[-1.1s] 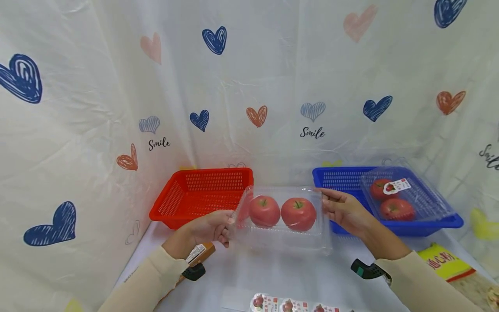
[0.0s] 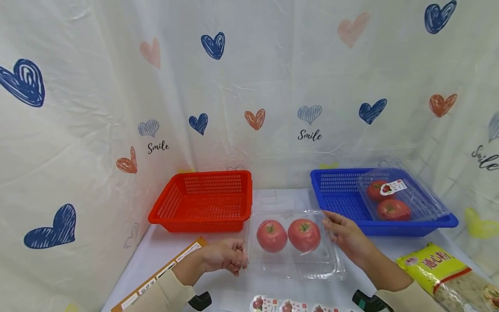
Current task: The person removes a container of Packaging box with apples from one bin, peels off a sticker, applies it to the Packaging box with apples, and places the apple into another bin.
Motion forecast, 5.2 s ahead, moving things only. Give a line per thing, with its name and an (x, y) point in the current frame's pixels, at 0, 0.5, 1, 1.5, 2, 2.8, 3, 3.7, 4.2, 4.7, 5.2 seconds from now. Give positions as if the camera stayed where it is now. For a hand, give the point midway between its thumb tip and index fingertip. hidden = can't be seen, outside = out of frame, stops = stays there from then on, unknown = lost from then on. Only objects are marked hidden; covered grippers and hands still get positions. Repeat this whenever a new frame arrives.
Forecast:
white strip of sticker backing: (298, 307) (298, 307) (298, 307) (298, 307) (298, 307) (298, 307) (298, 307) (298, 307) (301, 298) (302, 290) (308, 286)
left hand: (252, 258) (251, 262) (252, 262) (259, 255) (257, 258) (257, 257) (258, 257) (254, 266) (251, 300) (248, 306) (257, 300)
right hand: (331, 217) (327, 222) (325, 227) (325, 228) (324, 231) (325, 231) (324, 231) (328, 237) (329, 237) (329, 240) (315, 256)

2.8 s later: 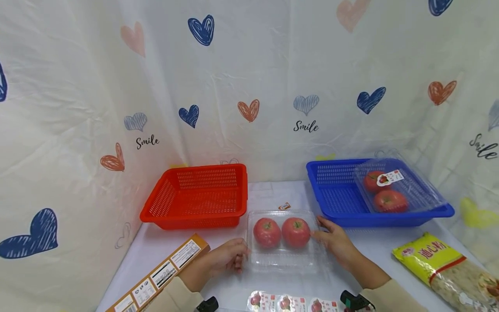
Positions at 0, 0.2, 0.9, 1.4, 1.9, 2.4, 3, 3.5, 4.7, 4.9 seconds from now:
apple label sticker: (261, 302) (261, 302) (261, 302) (261, 302) (261, 300) (268, 297) (279, 289) (279, 290) (285, 296) (287, 296)
white strip of sticker backing: (300, 304) (300, 304) (300, 304) (303, 307) (304, 298) (311, 297) (299, 295) (295, 297) (300, 305) (302, 305)
left hand: (254, 254) (255, 254) (251, 263) (249, 297) (246, 303) (254, 298) (267, 281) (270, 278) (257, 282) (254, 283)
right hand: (322, 226) (321, 225) (326, 231) (326, 232) (327, 234) (313, 254) (282, 283) (275, 289) (283, 292) (286, 292)

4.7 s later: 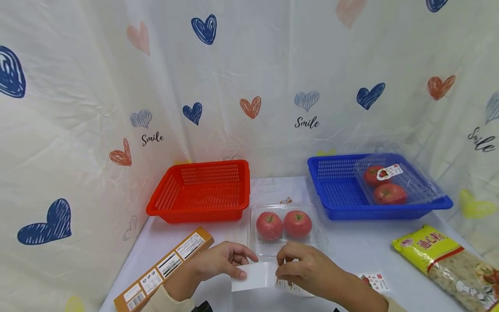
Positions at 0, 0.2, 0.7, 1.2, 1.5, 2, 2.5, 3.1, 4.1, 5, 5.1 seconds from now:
apple label sticker: (285, 281) (287, 280) (294, 282) hidden hidden hidden (299, 253) (288, 235) (285, 227) stops
left hand: (259, 271) (256, 272) (255, 277) (253, 286) (249, 288) (246, 274) (247, 237) (258, 233) stops
right hand: (284, 278) (286, 279) (294, 277) (302, 274) (305, 274) (305, 269) (305, 256) (296, 228) (292, 214) stops

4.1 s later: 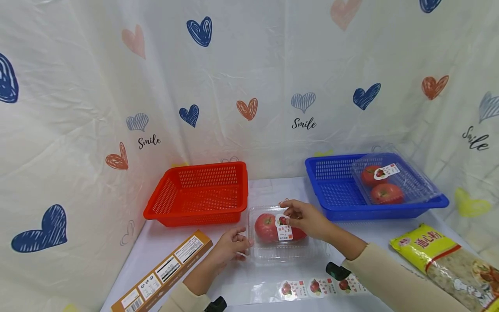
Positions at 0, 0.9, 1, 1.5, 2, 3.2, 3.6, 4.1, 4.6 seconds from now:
right hand: (290, 215) (289, 216) (289, 216) (287, 219) (288, 219) (287, 222) (283, 230) (281, 228) (283, 239)

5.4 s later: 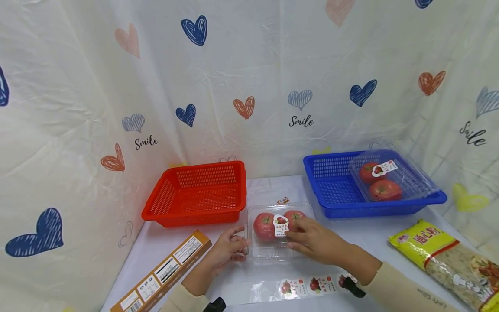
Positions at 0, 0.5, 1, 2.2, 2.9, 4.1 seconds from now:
left hand: (254, 235) (254, 235) (254, 235) (252, 238) (254, 251) (257, 230)
right hand: (294, 243) (291, 229) (287, 233) (300, 218) (290, 207) (304, 216)

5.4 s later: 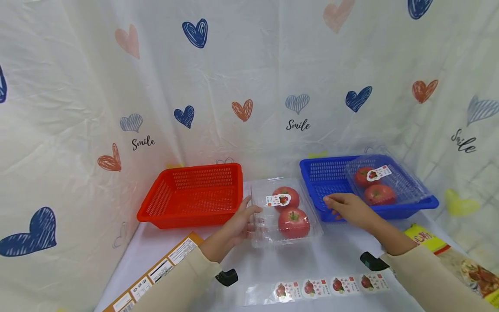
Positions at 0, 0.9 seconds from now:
clear plastic box with two apples: (285, 211) (304, 186)
apple label sticker: (278, 200) (298, 175)
left hand: (263, 202) (282, 175)
right hand: (332, 201) (413, 178)

